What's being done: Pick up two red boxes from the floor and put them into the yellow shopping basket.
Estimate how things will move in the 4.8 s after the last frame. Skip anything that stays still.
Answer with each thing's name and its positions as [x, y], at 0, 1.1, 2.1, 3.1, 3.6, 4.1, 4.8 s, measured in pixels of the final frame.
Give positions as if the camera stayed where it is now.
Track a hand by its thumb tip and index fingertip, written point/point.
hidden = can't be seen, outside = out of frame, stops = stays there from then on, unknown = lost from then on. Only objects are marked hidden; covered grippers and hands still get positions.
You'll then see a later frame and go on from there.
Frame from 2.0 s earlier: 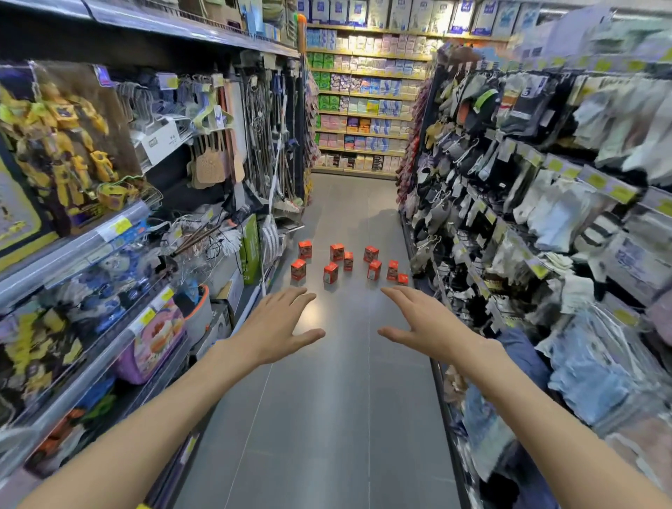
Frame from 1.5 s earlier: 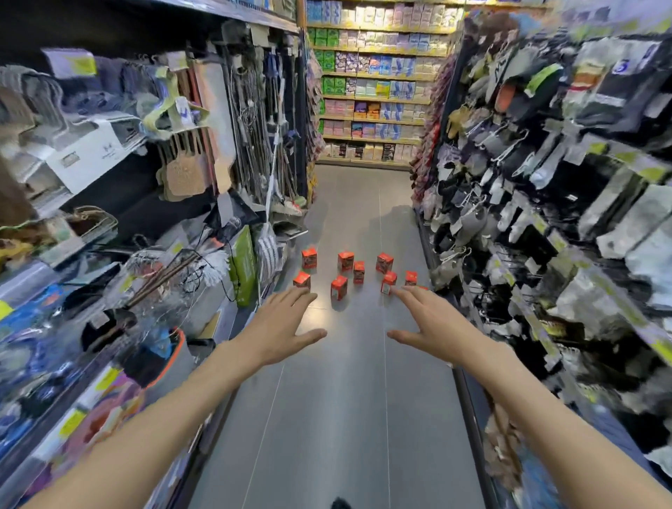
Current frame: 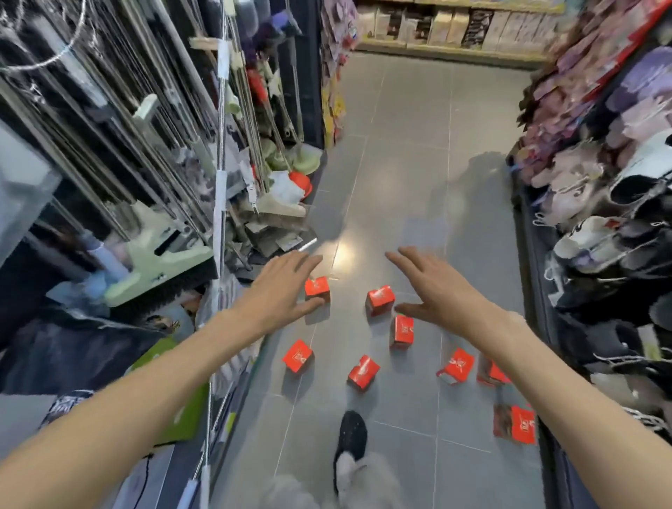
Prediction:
red box with food picture: [298, 358] [304, 353] [313, 322] [135, 131] hidden hidden hidden
red box with food picture: [363, 373] [363, 373] [360, 326] [270, 80] outside hidden hidden
left hand: [322, 299]/[317, 255] [306, 364]/[299, 342] [313, 333]/[311, 306] [136, 131]/[72, 46] unknown
right hand: [401, 310]/[395, 254] [354, 350]/[349, 325] [363, 334]/[363, 311] [268, 81]/[253, 8] unknown

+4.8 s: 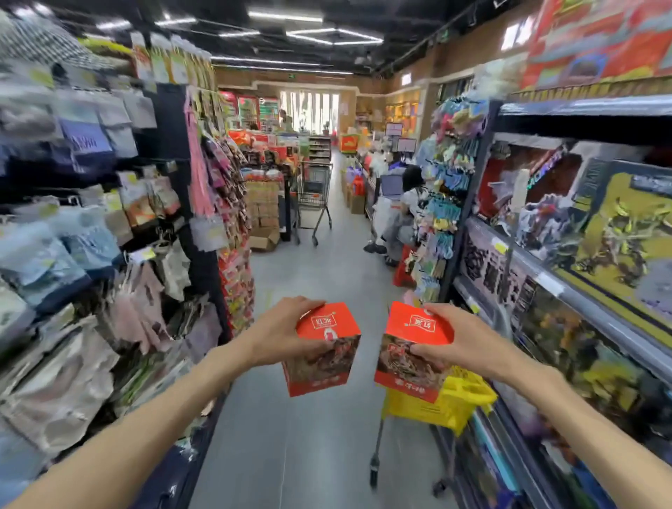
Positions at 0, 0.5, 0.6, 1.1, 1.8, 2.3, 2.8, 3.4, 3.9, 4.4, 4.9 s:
red box with food picture: [321, 348] [301, 249] [307, 237] [371, 220] [437, 262] [436, 325] [434, 347] [433, 347] [433, 346] hidden hidden
red box with food picture: [414, 351] [351, 257] [353, 245] [403, 228] [448, 260] [444, 315] [439, 344] [436, 357] [436, 358] [434, 305] hidden
left hand: [333, 341]/[325, 299] [307, 243]/[306, 225] [314, 232]/[315, 216] [374, 219]/[381, 208] [430, 262]/[449, 260] [427, 323]/[447, 325] [422, 344]/[442, 346] [423, 345]/[442, 345] [422, 344]/[443, 343] [434, 307]/[454, 307] [416, 302]/[445, 307]
right hand: [412, 350]/[420, 308] [346, 247]/[355, 232] [348, 236]/[357, 222] [398, 222]/[413, 216] [442, 262]/[468, 270] [436, 310]/[453, 332] [429, 344]/[450, 354] [427, 359]/[447, 364] [426, 359]/[449, 363] [438, 309]/[462, 322] [410, 306]/[436, 318]

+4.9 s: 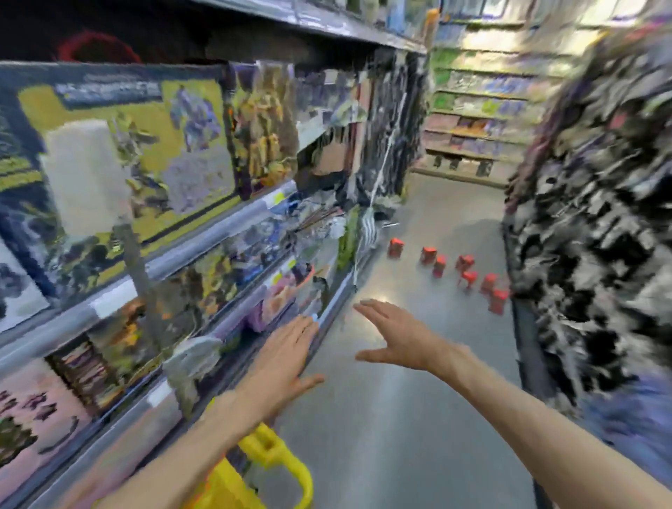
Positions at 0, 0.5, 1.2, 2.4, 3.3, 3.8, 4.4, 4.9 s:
red box with food picture: [395, 248] [395, 248] [395, 248] [395, 248] [395, 248] [398, 245] [401, 245] [410, 203]
red box with food picture: [428, 255] [428, 255] [428, 255] [428, 255] [428, 255] [428, 255] [426, 255] [430, 205]
left hand: [325, 381]/[315, 327] [471, 262]/[466, 231] [454, 183]/[450, 166] [429, 161]/[428, 153] [403, 232]/[402, 224] [398, 244]/[398, 238] [402, 242]/[401, 238] [413, 200]/[411, 196]
right hand: [358, 354]/[359, 305] [514, 257]/[519, 230] [489, 179]/[496, 165] [454, 154]/[457, 148] [427, 220]/[428, 217] [427, 240]/[427, 236] [430, 251]/[427, 246] [430, 200]/[433, 196]

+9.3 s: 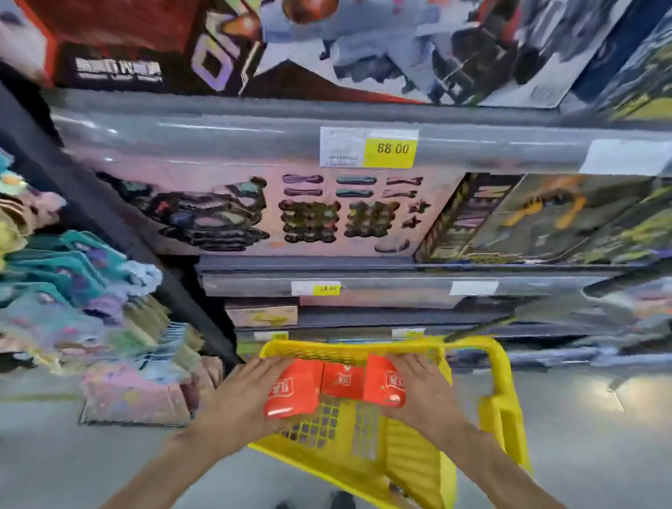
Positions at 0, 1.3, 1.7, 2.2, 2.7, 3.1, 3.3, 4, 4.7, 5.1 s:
red box with food picture: [293, 390] [315, 408] [304, 409] [303, 410] [316, 466] hidden hidden hidden hidden hidden
red box with food picture: [384, 382] [372, 379] [372, 382] [372, 381] [424, 429] hidden hidden hidden hidden hidden
left hand: [298, 423]/[293, 359] [313, 437]/[319, 385] [290, 438]/[302, 390] [281, 443]/[294, 391] [427, 434]/[453, 371] outside outside outside outside outside
right hand: [376, 412]/[389, 368] [371, 403]/[378, 359] [370, 399]/[376, 360] [370, 396]/[376, 359] [512, 455]/[524, 397] outside unknown

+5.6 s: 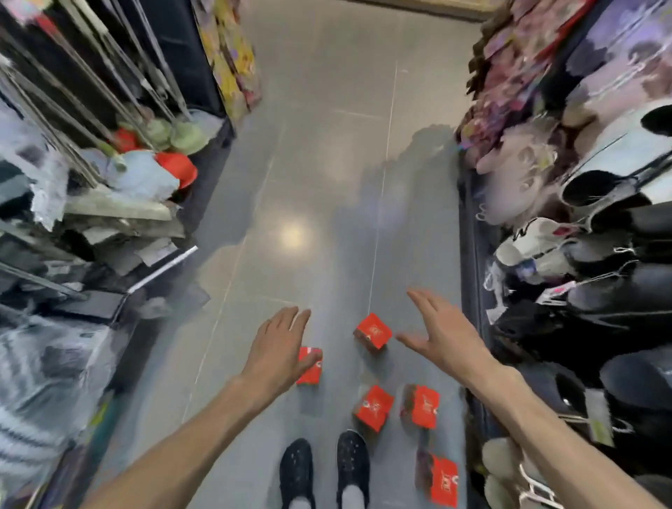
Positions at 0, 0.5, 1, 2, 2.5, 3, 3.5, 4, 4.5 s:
red box with food picture: [310, 365] [310, 361] [307, 365] [239, 298] outside hidden hidden hidden hidden
red box with food picture: [373, 333] [373, 333] [371, 332] [339, 265] [152, 124] hidden hidden hidden hidden
left hand: [319, 351]/[305, 312] [327, 366]/[294, 349] [315, 375]/[300, 344] [243, 318]/[221, 272] unknown
right hand: [397, 338]/[412, 298] [366, 338]/[371, 312] [365, 343]/[376, 318] [327, 272]/[335, 237] unknown

